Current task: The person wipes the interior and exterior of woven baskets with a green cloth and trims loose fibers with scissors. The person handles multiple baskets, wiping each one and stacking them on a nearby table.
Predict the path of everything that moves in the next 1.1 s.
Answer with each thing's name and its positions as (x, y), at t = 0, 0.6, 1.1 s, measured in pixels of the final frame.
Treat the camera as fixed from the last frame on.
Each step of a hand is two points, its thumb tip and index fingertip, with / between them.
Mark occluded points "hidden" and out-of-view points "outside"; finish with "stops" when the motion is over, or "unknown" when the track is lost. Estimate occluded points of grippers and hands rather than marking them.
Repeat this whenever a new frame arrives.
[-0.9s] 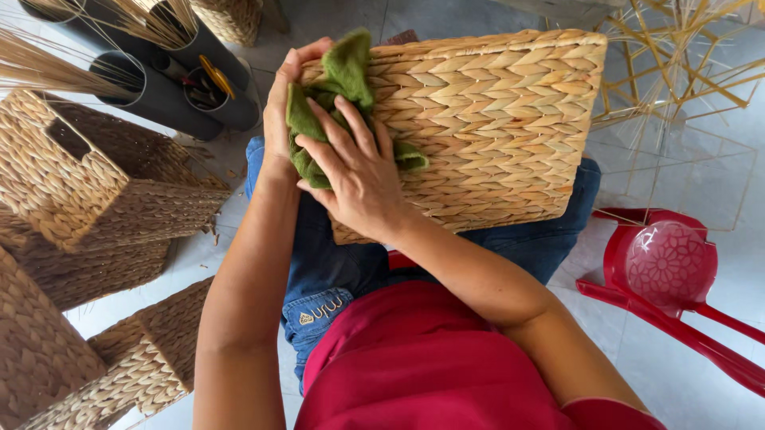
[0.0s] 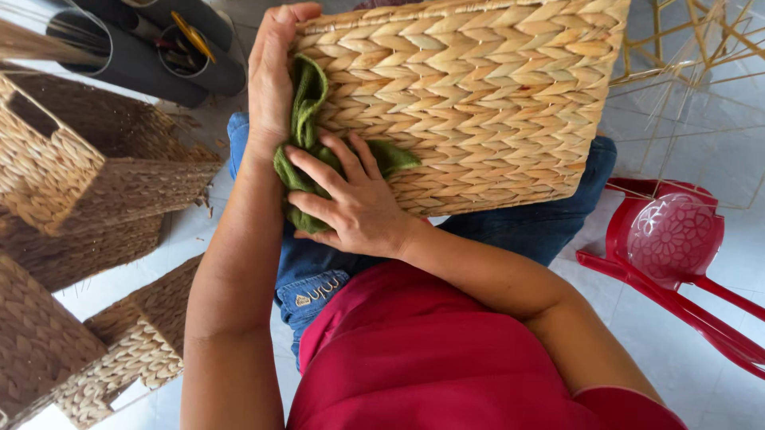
green cloth: (317, 153) (531, 128) (351, 176)
right hand: (319, 228)/(300, 199) (502, 188)/(521, 172) (355, 235)/(362, 216)

